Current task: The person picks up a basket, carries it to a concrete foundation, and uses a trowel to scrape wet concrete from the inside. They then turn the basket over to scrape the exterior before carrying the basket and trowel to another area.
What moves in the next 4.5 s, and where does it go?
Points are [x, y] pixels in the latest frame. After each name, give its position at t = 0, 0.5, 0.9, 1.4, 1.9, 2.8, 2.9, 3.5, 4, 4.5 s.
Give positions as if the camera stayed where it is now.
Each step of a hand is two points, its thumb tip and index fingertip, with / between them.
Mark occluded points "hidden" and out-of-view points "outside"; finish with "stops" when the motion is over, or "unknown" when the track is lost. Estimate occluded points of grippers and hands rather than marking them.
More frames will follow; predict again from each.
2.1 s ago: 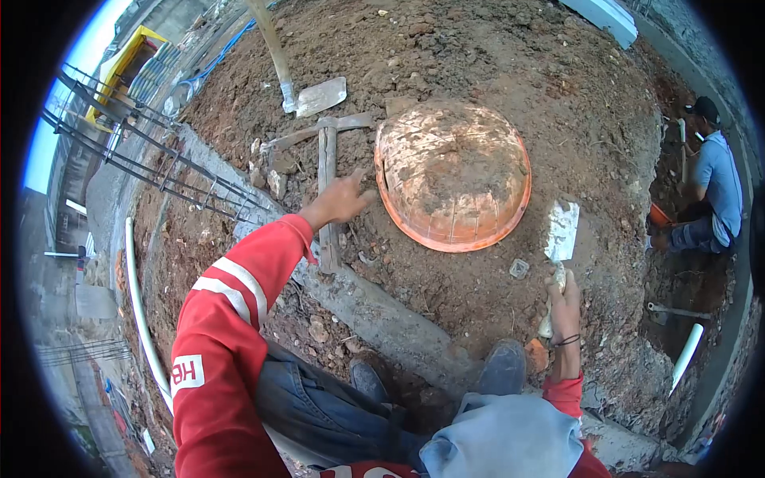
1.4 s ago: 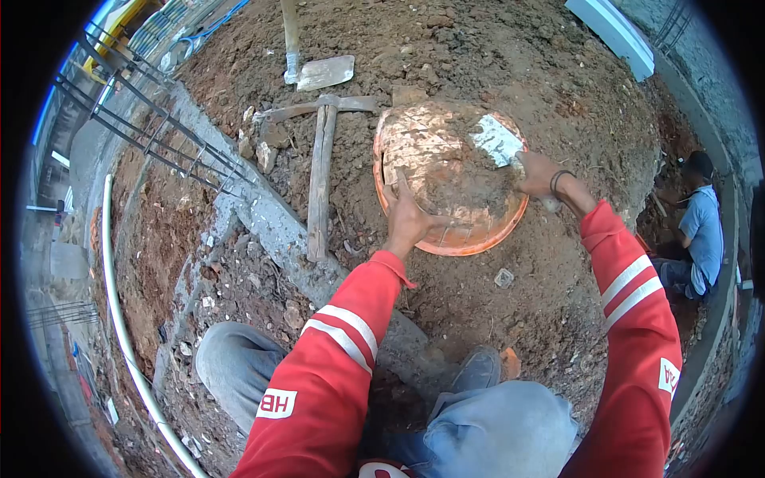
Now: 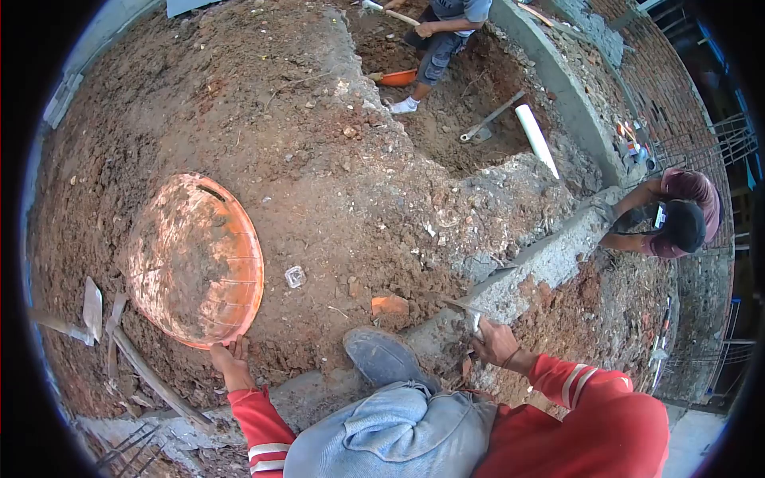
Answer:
muddy orange plastic basket: [194, 261] [194, 262] [185, 271] [177, 307] [186, 311] [194, 317] stops
metal trowel with pale handle: [467, 313] [476, 319] [480, 321] [333, 290] [229, 280] [235, 252] [237, 243] [202, 227] [214, 230] [189, 234]
left hand: [217, 337]/[224, 336] [229, 337]/[233, 335] [192, 346]/[196, 331] [167, 376]/[168, 359] [177, 378]/[177, 361] [189, 393]/[191, 375] stops
right hand: [473, 338]/[477, 323] [491, 353]/[496, 341] [496, 349]/[501, 336] [358, 340]/[357, 323] [260, 322]/[258, 304] [258, 288]/[261, 272] [257, 288]/[261, 272] [220, 255]/[224, 243] [239, 254]/[240, 238] [212, 244]/[214, 232]

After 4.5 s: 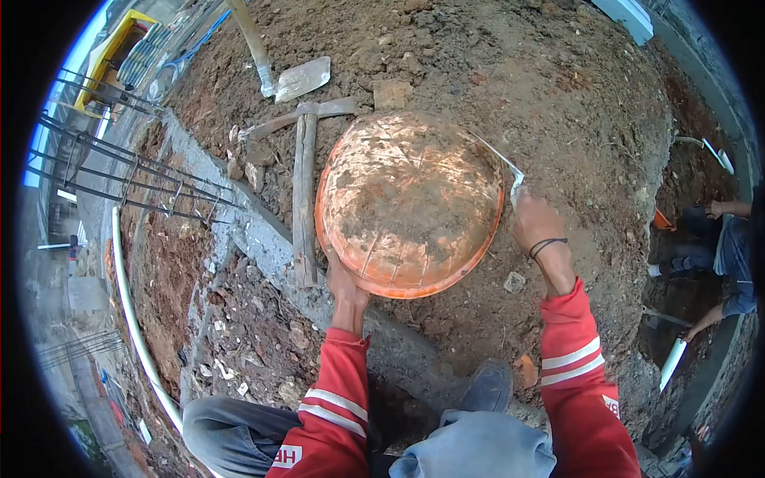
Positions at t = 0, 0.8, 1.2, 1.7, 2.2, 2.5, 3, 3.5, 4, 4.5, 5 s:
muddy orange plastic basket: [409, 204] [402, 204] [407, 202] [408, 203] [409, 204] [405, 205] [404, 205] [400, 201] [398, 204] [398, 190] [420, 191]
metal trowel with pale handle: [507, 165] [468, 158] [474, 108] [467, 135] [468, 130] [475, 177] [429, 126] [393, 107] [406, 87] [465, 141] [457, 214]
left hand: [328, 245]/[342, 235] [329, 243]/[344, 232] [329, 243]/[345, 232] [329, 242]/[346, 232] [329, 242]/[346, 233] [325, 241]/[346, 233] [327, 241]/[346, 235] [330, 243]/[346, 236] [325, 242]/[343, 232] [321, 242]/[334, 229] [336, 201]/[349, 192]
right hand: [519, 199]/[524, 192] [500, 199]/[502, 189] [494, 155]/[497, 151] [494, 165]/[495, 162] [491, 163]/[491, 163] [516, 219]/[515, 206] [455, 143]/[456, 145] [428, 136]/[431, 134] [420, 121]/[429, 117] [479, 142]/[477, 155] [482, 295]/[495, 280]

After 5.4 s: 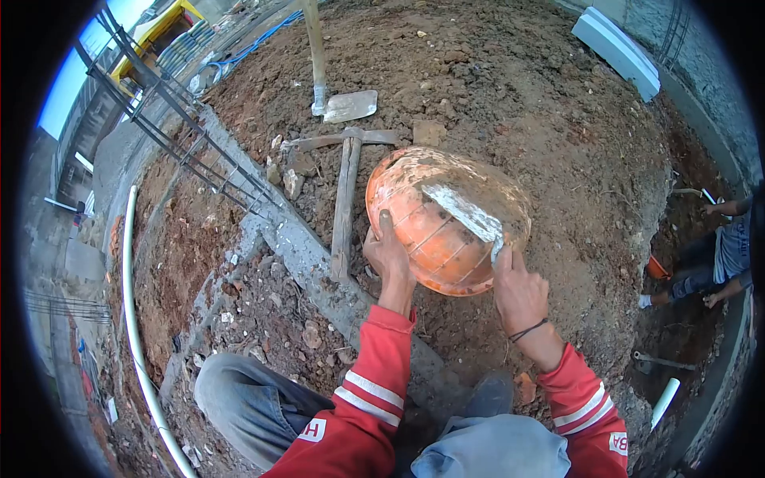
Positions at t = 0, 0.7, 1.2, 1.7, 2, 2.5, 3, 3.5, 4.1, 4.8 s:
muddy orange plastic basket: [447, 220] [454, 209] [457, 209] [451, 218] [456, 225] [456, 225] [452, 227] [453, 223] [456, 222] [447, 153]
metal trowel with pale handle: [473, 220] [509, 200] [495, 214] [536, 204] [475, 271] [499, 265] [521, 235] [531, 206] [528, 176] [579, 341]
left hand: [384, 209]/[392, 207] [394, 206]/[396, 202] [396, 205]/[398, 201] [389, 214]/[399, 207] [385, 230]/[399, 221] [383, 237]/[397, 229] [381, 249]/[395, 242] [379, 242]/[394, 247] [381, 241]/[394, 248] [370, 190]/[352, 179]
right hand: [506, 267]/[510, 254] [523, 258]/[528, 245] [524, 265]/[527, 253] [526, 265]/[537, 246] [495, 308]/[503, 292] [513, 303]/[524, 291] [532, 274]/[536, 262] [545, 235]/[548, 233] [537, 198]/[538, 199] [560, 372]/[556, 375]

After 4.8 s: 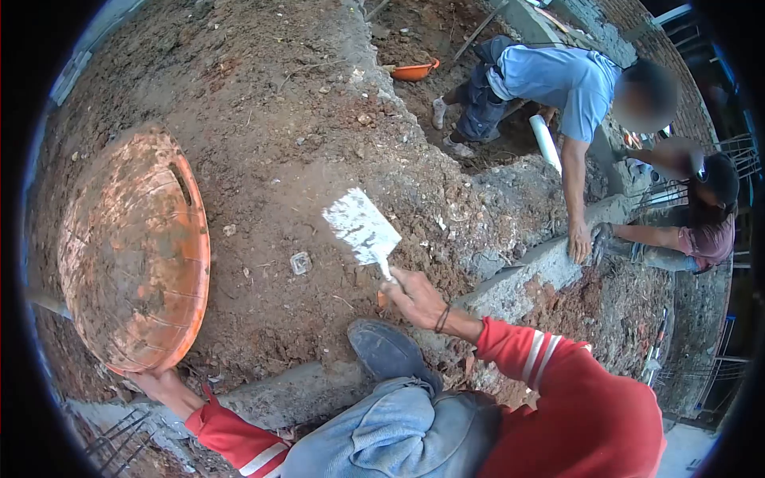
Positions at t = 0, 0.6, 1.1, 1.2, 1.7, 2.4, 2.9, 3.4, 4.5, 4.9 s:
muddy orange plastic basket: [135, 249] [90, 275] [99, 285] [103, 283] hidden hidden hidden hidden hidden hidden
metal trowel with pale handle: [367, 237] [513, 335] [508, 361] [518, 378] outside hidden hidden hidden hidden hidden
left hand: [135, 351]/[127, 354] [63, 354]/[68, 348] [64, 342]/[55, 333] [63, 332]/[60, 337] unknown
right hand: [384, 281]/[388, 282] [527, 358]/[533, 358] [524, 387]/[530, 378] [533, 407]/[539, 396] outside unknown

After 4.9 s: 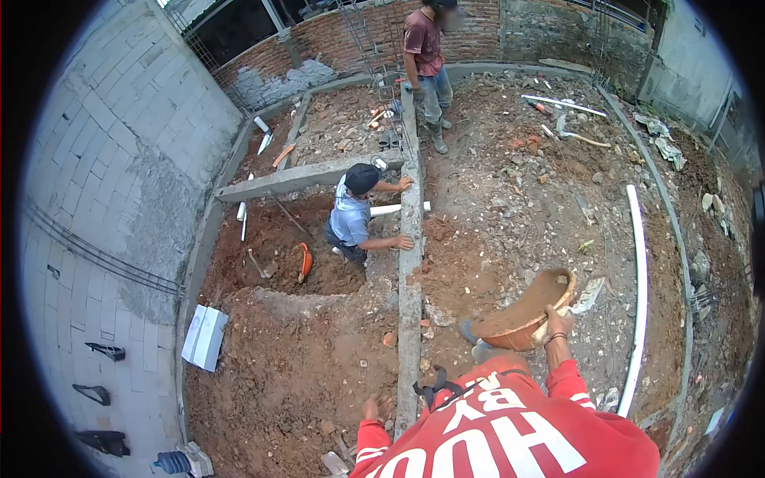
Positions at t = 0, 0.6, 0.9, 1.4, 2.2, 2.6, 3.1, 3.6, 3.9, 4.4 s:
muddy orange plastic basket: [528, 313] [442, 314] [421, 349] [399, 397] [402, 385] stops
metal trowel with pale handle: [581, 302] [504, 287] [508, 290] [530, 336] [514, 323] stops
left hand: [375, 390]/[379, 391] [415, 359]/[425, 358] [397, 387]/[405, 386] [398, 412]/[403, 410] [394, 414]/[399, 415] stops
right hand: [547, 304]/[552, 303] [479, 318]/[483, 313] [492, 320]/[496, 319] [518, 350]/[527, 347] [514, 344]/[519, 339] stops

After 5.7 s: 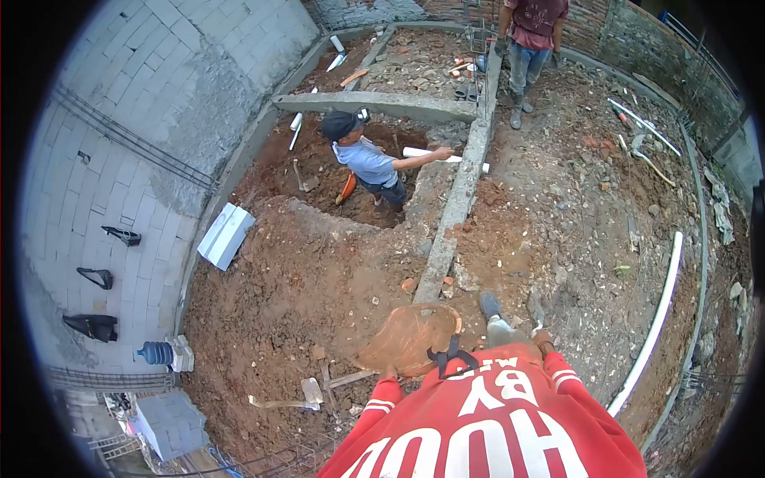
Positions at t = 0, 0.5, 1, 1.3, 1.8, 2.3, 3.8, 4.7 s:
right hand: [534, 349]/[540, 348] [530, 335]/[534, 335] [527, 334]/[533, 332] stops

